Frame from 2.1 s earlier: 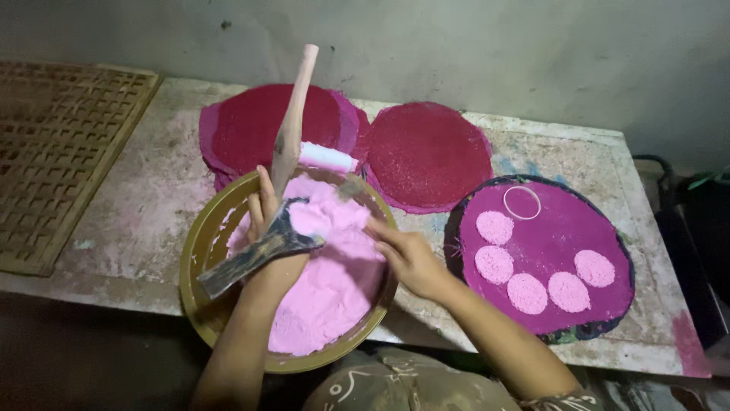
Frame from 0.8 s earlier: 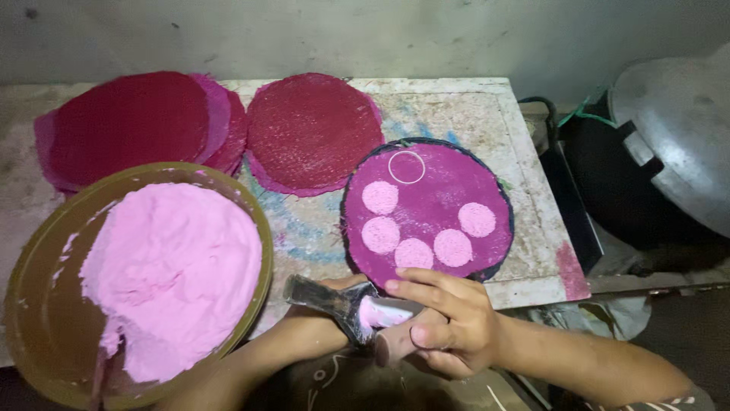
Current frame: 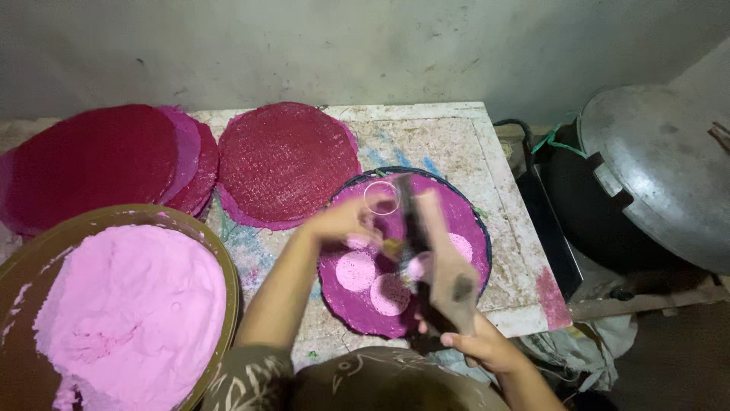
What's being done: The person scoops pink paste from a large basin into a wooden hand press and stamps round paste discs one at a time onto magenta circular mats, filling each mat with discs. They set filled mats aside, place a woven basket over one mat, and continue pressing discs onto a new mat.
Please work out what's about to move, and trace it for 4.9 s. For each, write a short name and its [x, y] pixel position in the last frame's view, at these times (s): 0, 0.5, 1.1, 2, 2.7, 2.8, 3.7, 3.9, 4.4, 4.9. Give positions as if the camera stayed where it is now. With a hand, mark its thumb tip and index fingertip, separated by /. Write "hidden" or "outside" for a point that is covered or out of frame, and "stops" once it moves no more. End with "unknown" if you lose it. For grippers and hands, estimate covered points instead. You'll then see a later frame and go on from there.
dark wooden press handle with brass barrel: [413, 260] [462, 263] [432, 254] [355, 258] [335, 252] [340, 255] [350, 244] [343, 238] [364, 238] [456, 240]
light wooden press handle with white plunger: [453, 280] [509, 289] [483, 275] [390, 233] [352, 235] [358, 235] [372, 228] [367, 224] [406, 246] [493, 258]
thin white ring mold: [381, 198] [359, 209] [352, 259] [352, 257] [352, 257] [352, 257] [352, 257] [352, 257] [352, 257] [359, 256]
left hand: [383, 251]/[392, 217] [335, 224]/[328, 213] [355, 297]/[360, 274] [287, 208]/[299, 182] [273, 196]/[279, 201] [280, 198]/[286, 201] [290, 186]/[303, 191] [287, 177]/[302, 183] [332, 208]/[333, 200] [362, 282]/[356, 233]
right hand: [446, 345]/[426, 311] [469, 340]/[450, 304] [445, 332]/[422, 296] [429, 263]/[427, 285] [378, 244]/[392, 274] [382, 246]/[397, 278] [390, 241]/[405, 265] [387, 239]/[397, 252] [425, 272]/[418, 265] [496, 292]/[474, 284]

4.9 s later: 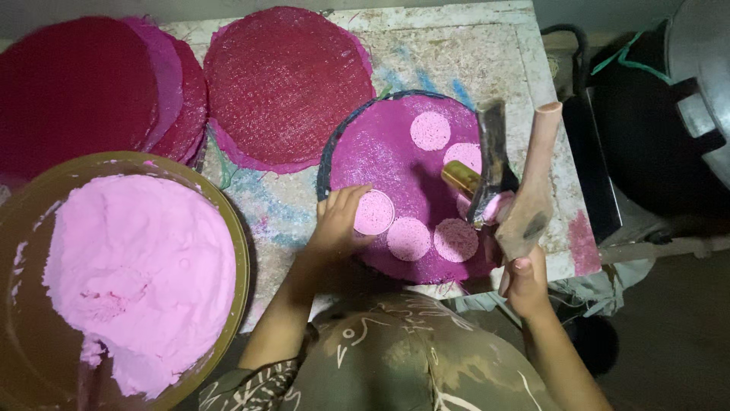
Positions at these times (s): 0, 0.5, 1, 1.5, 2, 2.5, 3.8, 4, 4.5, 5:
dark wooden press handle with brass barrel: [484, 194] [520, 208] [542, 221] [450, 205] [451, 197] [442, 199] [494, 171] [527, 189] [540, 215] [324, 407]
light wooden press handle with white plunger: [526, 217] [562, 236] [585, 246] [473, 179] [472, 176] [461, 181] [526, 168] [554, 197] [565, 218] outside
thin white ring mold: [372, 212] [417, 192] [442, 200] [441, 201] [441, 201] [441, 201] [441, 201] [441, 200] [395, 165] [383, 140]
left hand: [375, 238]/[369, 185] [413, 220]/[411, 162] [452, 199]/[441, 159] [365, 117]/[396, 137] [373, 118]/[397, 140] [366, 118]/[391, 140] [423, 205]/[419, 153] [437, 226]/[448, 159] [424, 213]/[422, 125] [360, 391]/[377, 371]
right hand: [527, 258]/[499, 241] [564, 281]/[520, 256] [582, 288]/[544, 266] [500, 196]/[512, 230] [494, 194]/[506, 204] [483, 196]/[493, 216] [540, 196]/[517, 204] [566, 225]/[531, 228] [555, 258]/[534, 255] [429, 409]/[423, 331]

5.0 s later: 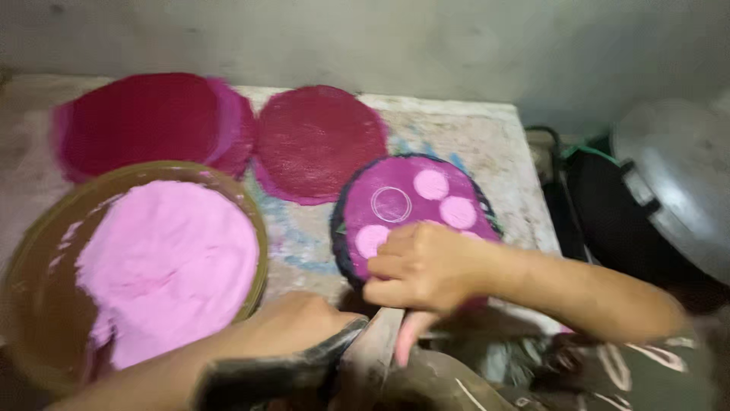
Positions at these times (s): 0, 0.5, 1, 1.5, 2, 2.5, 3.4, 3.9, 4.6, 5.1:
dark wooden press handle with brass barrel: [314, 371] [94, 348] [15, 317] outside [8, 312] [74, 303] [80, 268] [84, 259] [89, 286] [81, 278]
light wooden press handle with white plunger: [371, 360] [236, 363] [20, 239] outside outside [85, 229] [57, 200] [52, 191] [92, 231] [74, 222]
wooden-handled spatula knife: hidden hidden [138, 261] [103, 300] [128, 281] [163, 256] [152, 266] [158, 277] [153, 262] [156, 252]
left hand: [346, 362]/[362, 348] [110, 383]/[150, 350] [64, 308]/[74, 298] [18, 300]/[7, 297] [46, 292]/[33, 292] [116, 289]/[53, 250] [106, 254]/[45, 232] [117, 245]/[59, 216] [120, 271]/[112, 243] [110, 266]/[98, 252]
right hand: [402, 359]/[403, 298] [261, 339]/[276, 307] [123, 269]/[102, 244] [126, 303]/[130, 293] [168, 303]/[168, 292] [182, 247]/[176, 249] [177, 281]/[143, 257] [174, 272]/[153, 253] [195, 266]/[179, 252] [193, 258]/[177, 240]

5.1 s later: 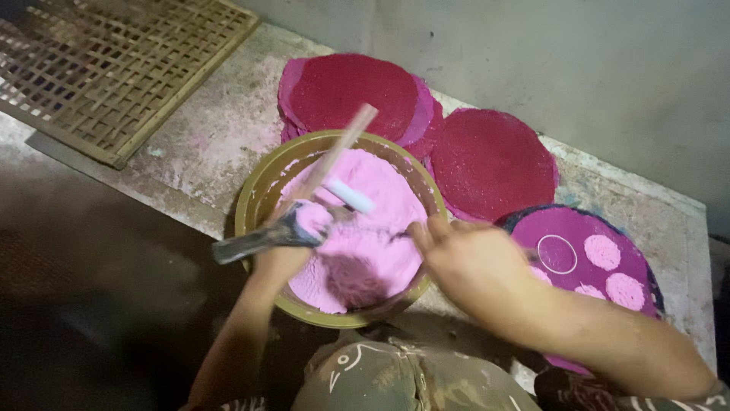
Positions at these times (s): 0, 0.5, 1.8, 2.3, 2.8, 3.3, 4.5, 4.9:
dark wooden press handle with brass barrel: [302, 225] [288, 213] [476, 306] [612, 388] [609, 329] [690, 368] [679, 369] [637, 352]
light wooden press handle with white plunger: [317, 177] [290, 137] [586, 258] outside [665, 378] outside outside [679, 405]
thin white ring mold: [557, 253] [557, 253] [557, 253] [557, 253] [557, 253] [534, 282] [547, 309] [551, 315]
magenta mat on round black tray: [576, 291] [576, 291] [576, 291] [576, 291] [576, 291] [569, 307] [590, 308] [590, 308]
wooden-handled spatula knife: [390, 235] [354, 218] [348, 299] stops
left hand: [326, 225]/[321, 209] [322, 209]/[295, 171] [473, 327]/[497, 311] [607, 408]/[609, 389] [596, 318]/[607, 292] [497, 284]/[489, 261] [544, 332]/[560, 277] [545, 339]/[567, 278]
right hand: [430, 258]/[421, 235] [377, 246]/[362, 225] [626, 277]/[553, 208] outside outside/[602, 386] outside/[658, 397] outside/[646, 404] outside/[627, 394]

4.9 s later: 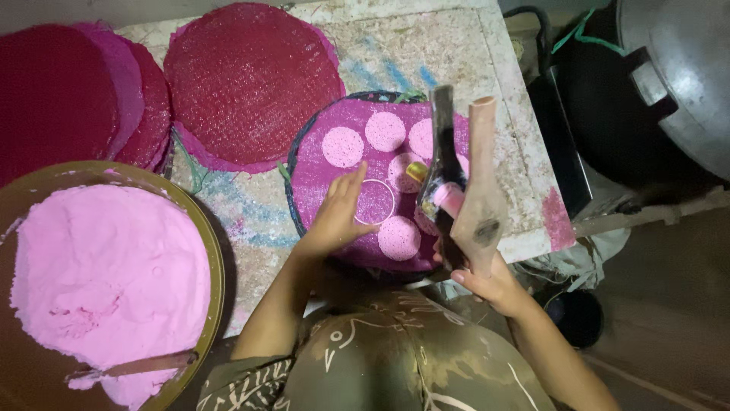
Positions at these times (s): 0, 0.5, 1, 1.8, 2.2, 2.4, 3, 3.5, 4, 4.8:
dark wooden press handle with brass barrel: [439, 196] [448, 189] [378, 255] [357, 185] [374, 189] [371, 173] [373, 176] [357, 169] [481, 176] [454, 169]
light wooden press handle with white plunger: [481, 223] [489, 218] [427, 228] [389, 172] [400, 173] [400, 161] [397, 158] [391, 168] [526, 199] [496, 181]
thin white ring mold: [373, 202] [375, 195] [376, 196] [376, 196] [376, 196] [376, 196] [376, 196] [376, 196] [378, 193] [332, 179]
left hand: [377, 229]/[362, 162] [376, 225]/[367, 161] [297, 170]/[349, 132] [288, 117]/[295, 120] [311, 119]/[317, 124] [309, 96]/[316, 102] [303, 98]/[313, 103] [297, 93]/[320, 91] [375, 225]/[379, 163] [341, 204]/[310, 148]
right hand: [458, 278]/[449, 236] [461, 277]/[452, 235] [462, 256]/[430, 281] [419, 187]/[432, 219] [424, 188]/[434, 218] [423, 181]/[431, 189] [420, 177]/[424, 191] [415, 195]/[412, 177] [530, 246]/[493, 229] [503, 223]/[471, 215]

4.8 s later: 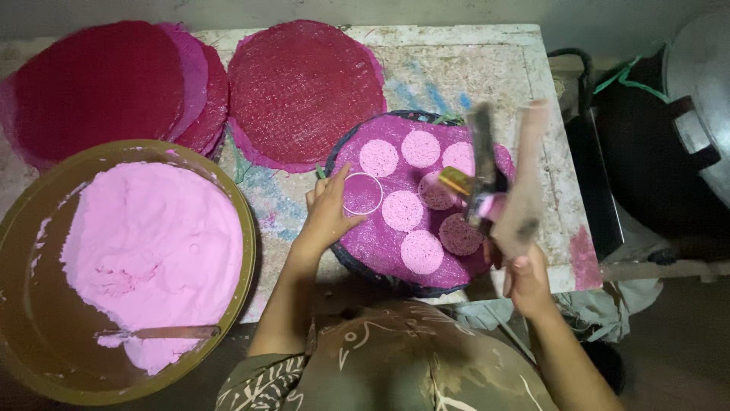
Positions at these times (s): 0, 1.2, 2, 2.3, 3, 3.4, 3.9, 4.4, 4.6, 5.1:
dark wooden press handle with brass barrel: [479, 200] [354, 176] [355, 181] [330, 180] [505, 198] [530, 209] [490, 214] [271, 395] outside outside
light wooden press handle with white plunger: [520, 217] [369, 157] [369, 160] [355, 165] [533, 201] [559, 217] [518, 221] [331, 399] outside [180, 357]
thin white ring mold: [360, 194] [359, 192] [359, 192] [359, 192] [359, 196] [373, 244] [375, 241] [358, 240] [358, 240] hidden
left hand: [366, 219]/[344, 162] [256, 114]/[284, 130] [259, 116]/[286, 132] [244, 122]/[274, 125] [368, 228]/[343, 169] [382, 271]/[357, 213] [376, 267]/[353, 212] [327, 336]/[326, 343] [272, 387]/[294, 377] outside/[19, 358]
right hand: [523, 259]/[492, 246] [386, 174]/[407, 172] [385, 172]/[399, 175] [378, 180]/[393, 178] [546, 245]/[508, 232] [565, 255]/[522, 240] [521, 269]/[491, 241] [364, 358]/[342, 315] outside/[308, 377] [202, 320]/[201, 294]

